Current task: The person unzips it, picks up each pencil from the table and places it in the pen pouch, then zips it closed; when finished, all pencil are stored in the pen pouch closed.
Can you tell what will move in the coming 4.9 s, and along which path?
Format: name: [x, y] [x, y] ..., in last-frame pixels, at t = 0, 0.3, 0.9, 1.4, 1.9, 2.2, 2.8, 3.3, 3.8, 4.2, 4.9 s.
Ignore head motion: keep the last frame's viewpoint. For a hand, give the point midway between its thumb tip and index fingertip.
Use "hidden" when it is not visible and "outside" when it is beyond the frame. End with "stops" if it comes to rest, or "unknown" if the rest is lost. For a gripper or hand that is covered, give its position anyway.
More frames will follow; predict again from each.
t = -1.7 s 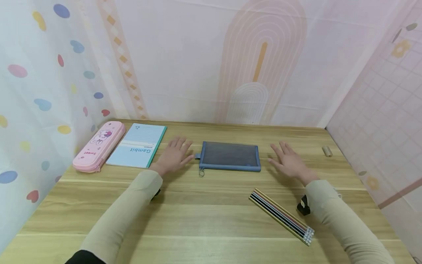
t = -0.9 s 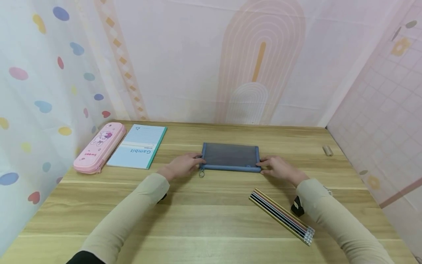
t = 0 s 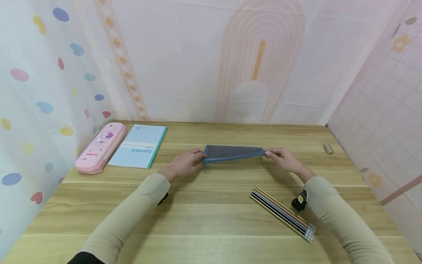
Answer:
blue mesh zipper pouch: [234, 153] [236, 152] [236, 150] [234, 149] [239, 150] [241, 150] [244, 150] [244, 150] [245, 150] [235, 153] [229, 150]
left hand: [196, 161] [197, 152] [196, 145] [197, 143] [199, 144] [202, 145] [203, 147] [203, 148] [202, 148] [198, 147] [190, 145]
right hand: [254, 152] [257, 148] [258, 142] [237, 138] [201, 147] [201, 143] [206, 142] [206, 144] [211, 144] [223, 145] [249, 140]

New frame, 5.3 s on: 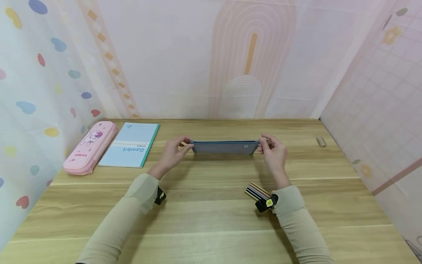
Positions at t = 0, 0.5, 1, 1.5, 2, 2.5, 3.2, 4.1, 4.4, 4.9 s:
blue mesh zipper pouch: [225, 147] [223, 147] [225, 147] [224, 148] [231, 148] [231, 150] [224, 157] stops
left hand: [185, 143] [182, 144] [186, 145] [184, 145] [193, 148] [204, 168] [219, 159] [218, 158] [218, 154] [221, 152]
right hand: [250, 136] [249, 136] [253, 135] [259, 136] [224, 149] [227, 151] [214, 162] [218, 164] [220, 167] [224, 170]

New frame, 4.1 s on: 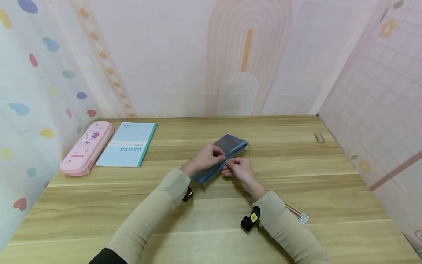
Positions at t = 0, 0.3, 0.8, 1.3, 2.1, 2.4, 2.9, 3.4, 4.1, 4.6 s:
yellow pencil: [290, 205] [290, 205] [290, 205] [290, 205] [290, 205] [278, 199] [277, 199] [271, 177] [248, 176] [240, 170]
right hand: [215, 162] [218, 166] [222, 168] [229, 169] [270, 203] [270, 203] [269, 201] [261, 176] [238, 171] [230, 164]

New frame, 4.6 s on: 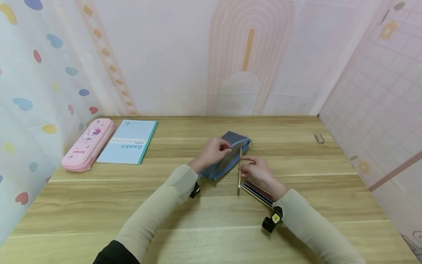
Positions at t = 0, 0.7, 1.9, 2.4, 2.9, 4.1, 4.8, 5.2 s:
yellow pencil: [240, 167] [229, 165] hidden hidden hidden hidden hidden hidden
tan yellow pencil: [275, 193] [275, 193] [275, 193] [278, 195] [278, 196] [257, 173] [242, 171] [237, 166]
right hand: [230, 162] [221, 156] [249, 189] [265, 200] [264, 199] [245, 173] [231, 165] [225, 158]

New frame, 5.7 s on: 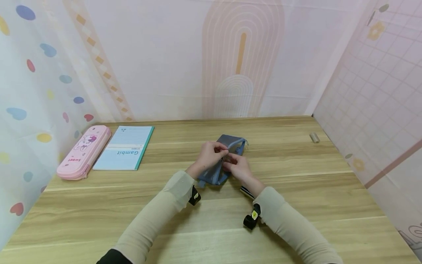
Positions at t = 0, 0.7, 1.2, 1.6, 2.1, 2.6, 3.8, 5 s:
red pencil: [272, 201] [272, 201] [273, 200] [273, 199] [274, 195] [256, 174] [237, 173] [228, 160]
right hand: [214, 158] [234, 178] [260, 197] [262, 199] [261, 193] [245, 172] [226, 170] [217, 159]

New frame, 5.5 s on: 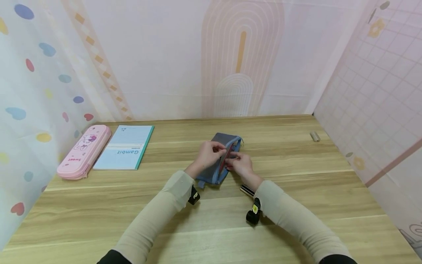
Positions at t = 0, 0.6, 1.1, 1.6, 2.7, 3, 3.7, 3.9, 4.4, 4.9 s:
black pencil: [248, 190] [248, 190] [248, 190] [272, 205] [262, 180] [249, 171] [236, 167] [235, 164] [233, 164] [229, 165]
right hand: [218, 156] [217, 153] [225, 170] [259, 208] [252, 180] [240, 169] [227, 164] [225, 162] [223, 161] [221, 159]

